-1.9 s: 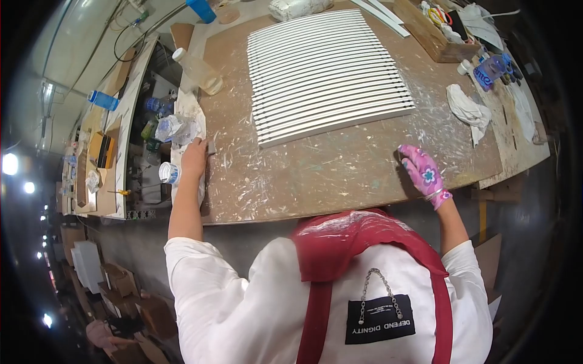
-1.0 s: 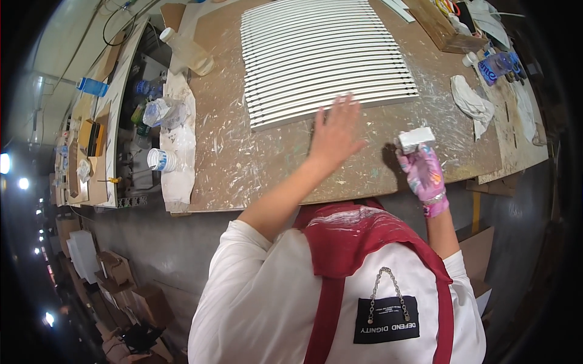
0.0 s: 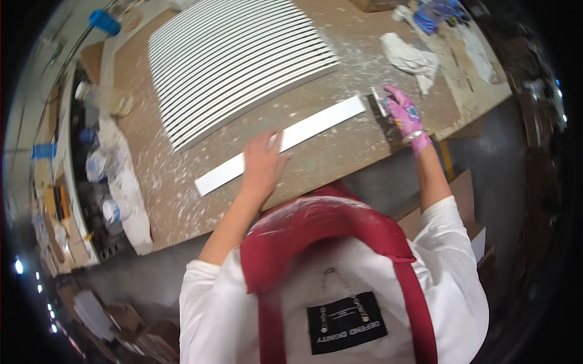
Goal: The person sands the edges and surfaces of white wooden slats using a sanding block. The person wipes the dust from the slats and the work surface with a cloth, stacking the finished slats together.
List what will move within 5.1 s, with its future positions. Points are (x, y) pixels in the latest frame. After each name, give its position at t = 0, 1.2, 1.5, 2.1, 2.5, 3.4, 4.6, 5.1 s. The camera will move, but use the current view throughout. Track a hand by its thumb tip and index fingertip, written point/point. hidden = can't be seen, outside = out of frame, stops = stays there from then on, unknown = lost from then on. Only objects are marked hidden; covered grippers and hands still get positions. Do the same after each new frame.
white sanding block: (379, 102) (200, 205) (187, 159) (441, 156) (438, 151) (324, 99) (318, 105) (313, 107)
white wiping cloth: (411, 60) (411, 60) (411, 60) (424, 65) (385, 33) (235, 156) (173, 185) (216, 169)
white wooden slat: (283, 140) (272, 155) (269, 159) (345, 133) (345, 133) (284, 154) stops
left hand: (286, 154)/(285, 132) (302, 147)/(299, 132) (305, 155)/(304, 138) (408, 61)/(401, 43) (378, 33)/(372, 29) (256, 180)/(251, 157) (180, 197)/(170, 187) (238, 182)/(233, 161)
right hand: (386, 102)/(383, 88) (206, 201)/(198, 198) (187, 160)/(188, 151) (447, 161)/(447, 149) (443, 155)/(444, 146) (327, 101)/(327, 84) (322, 107)/(322, 91) (317, 110)/(318, 93)

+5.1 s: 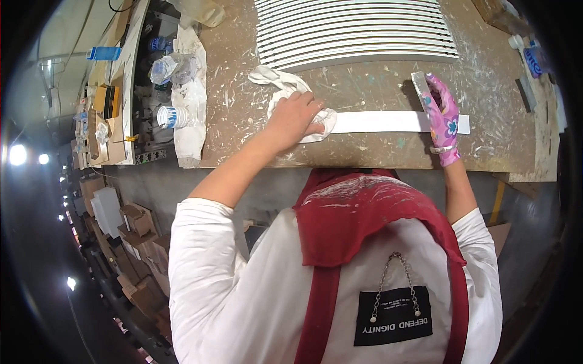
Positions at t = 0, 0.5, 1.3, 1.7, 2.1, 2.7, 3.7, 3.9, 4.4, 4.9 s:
white sanding block: (421, 88) (421, 88) (337, 120) (338, 118) (339, 116) (424, 88) (425, 89) (459, 102) (468, 110) (450, 96)
white wiping cloth: (301, 107) (283, 110) (424, 94) (467, 90) (479, 70) (244, 85) (239, 117) stops
white wooden slat: (378, 121) (379, 120) (400, 122) (404, 120) (401, 119) (379, 122) (374, 119) (374, 119) (385, 106) (382, 118)
left hand: (318, 129)/(321, 106) (300, 130)/(301, 108) (430, 125)/(455, 108) (473, 91)/(471, 75) (473, 68)/(477, 55) (246, 95)/(237, 87) (321, 127)/(317, 98) (371, 132)/(372, 106) (378, 118)/(378, 95) (385, 131)/(389, 109)
right hand: (424, 93)/(429, 77) (425, 93)/(430, 77) (341, 131)/(335, 105) (342, 132)/(335, 104) (345, 126)/(339, 105) (433, 94)/(436, 80) (432, 91)/(434, 76) (468, 105)/(471, 91) (474, 111)/(477, 98) (458, 104)/(459, 84)

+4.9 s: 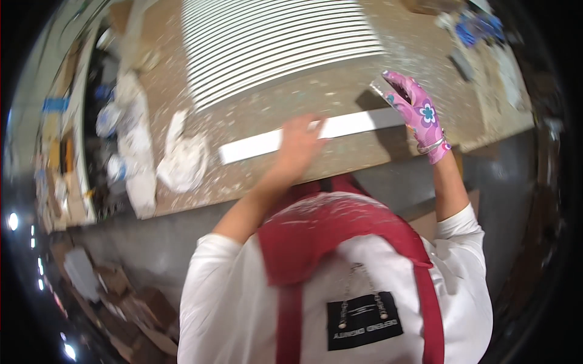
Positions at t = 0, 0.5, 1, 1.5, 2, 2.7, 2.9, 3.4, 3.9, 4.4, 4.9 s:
white sanding block: (381, 92) (214, 137) (341, 93) (324, 98) (354, 86) (386, 74) (392, 58) (398, 85) (396, 87) (283, 88) (205, 113)
white wiping cloth: (183, 159) (183, 159) (207, 139) (233, 82) (425, 104) (173, 140) (170, 148) stops
white wooden slat: (319, 130) (294, 137) (317, 133) (322, 133) (361, 129) (321, 140) stops
white wooden slat: hidden hidden hidden (299, 72) (299, 72) (299, 72) (299, 72) (301, 94) (309, 97) (304, 114) (303, 113)
left hand: (325, 142)/(324, 120) (336, 133)/(332, 117) (212, 144)/(200, 138) (231, 83)/(222, 59) (420, 120)/(417, 109) (182, 135)/(166, 125) (205, 115)/(186, 98) (217, 125)/(201, 115) (295, 117)/(295, 95) (301, 128)/(302, 107) (291, 124)/(290, 105)
right hand: (390, 97)/(387, 78) (225, 144)/(222, 136) (346, 95)/(348, 80) (336, 107)/(335, 88) (313, 125)/(314, 102) (393, 81)/(393, 67) (394, 81)/(396, 61) (407, 86)/(404, 74) (402, 88)/(403, 76) (300, 95)/(288, 73) (212, 117)/(207, 106)

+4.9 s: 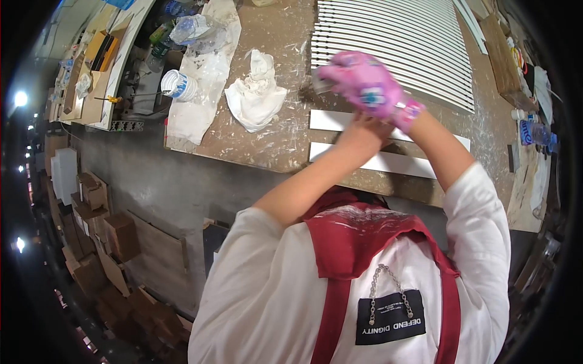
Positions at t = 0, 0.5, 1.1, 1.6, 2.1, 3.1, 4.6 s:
white sanding block: (321, 81) (425, 114) (361, 101) (322, 108) (405, 107) (492, 180) (392, 126)
white wiping cloth: (255, 96) (331, 98) (248, 99) (248, 99) (249, 88) (262, 92) (262, 92)
white wooden slat: (394, 130) (390, 129) (388, 128) (392, 128) (387, 128) (417, 139) (385, 159)
left hand: (384, 135)/(391, 119) (354, 127)/(351, 113) (367, 160)/(368, 140) (364, 162)/(361, 151) (267, 107)/(260, 91) (402, 145)/(394, 136) (393, 170)/(402, 148)
right hand: (329, 89)/(324, 76) (431, 116)/(433, 104) (370, 110)/(368, 92) (332, 113)/(329, 97) (411, 115)/(413, 100) (497, 187)/(502, 181) (404, 138)/(400, 120)

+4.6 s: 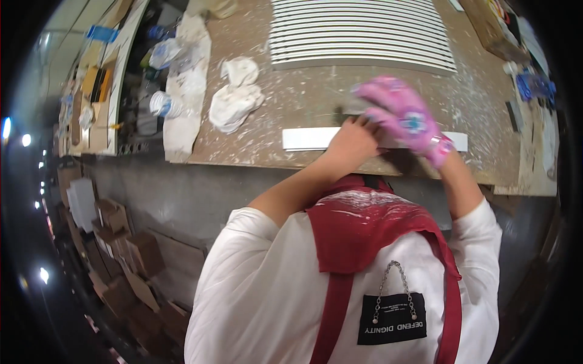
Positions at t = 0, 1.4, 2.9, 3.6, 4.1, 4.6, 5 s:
white sanding block: (355, 101) (468, 100) (480, 97) (340, 63) (287, 72) (291, 92) (290, 75)
white wooden slat: (364, 62) (370, 75) (376, 86) (376, 94) (383, 93) stops
left hand: (380, 148)/(385, 123) (357, 107)/(359, 75) (373, 93)/(375, 74) (377, 98)/(378, 82) stops
right hand: (371, 111)/(363, 93) (474, 101)/(474, 95) (481, 94)/(481, 85) (359, 74)/(347, 56) (291, 70)/(292, 66) (301, 83)/(292, 80) (295, 74)/(283, 71)

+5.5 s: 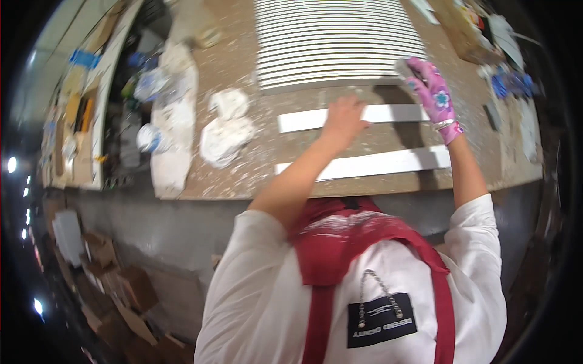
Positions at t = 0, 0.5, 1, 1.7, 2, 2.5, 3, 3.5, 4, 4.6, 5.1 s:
white sanding block: (404, 71) (439, 110) (381, 91) (270, 106) (270, 106) (394, 100) (400, 96) (476, 132) (463, 141) (451, 135) (454, 127)
white wiping cloth: (227, 130) (227, 130) (227, 130) (227, 130) (227, 130) (240, 125) (221, 117) (226, 121) stops
white wooden slat: (364, 115) (367, 115) (364, 115) (365, 114) (366, 113) (360, 115) (359, 115) (371, 115) (370, 124) (365, 120) (376, 158)
left hand: (366, 126)/(363, 106) (357, 126)/(357, 105) (365, 125)/(360, 107) (366, 122)/(365, 106) (365, 120)/(363, 104) (237, 122)/(233, 115) (221, 110)/(213, 100) (350, 127)/(357, 105) (348, 134)/(351, 123) (354, 136)/(356, 113) (361, 174)/(368, 149)
right hand: (410, 77)/(409, 61) (446, 115)/(447, 103) (397, 102)/(394, 82) (281, 106)/(273, 103) (284, 105)/(271, 100) (399, 100)/(399, 88) (410, 97)/(407, 87) (482, 138)/(481, 132) (469, 146)/(471, 140) (459, 141)/(460, 130) (458, 136)/(461, 128)

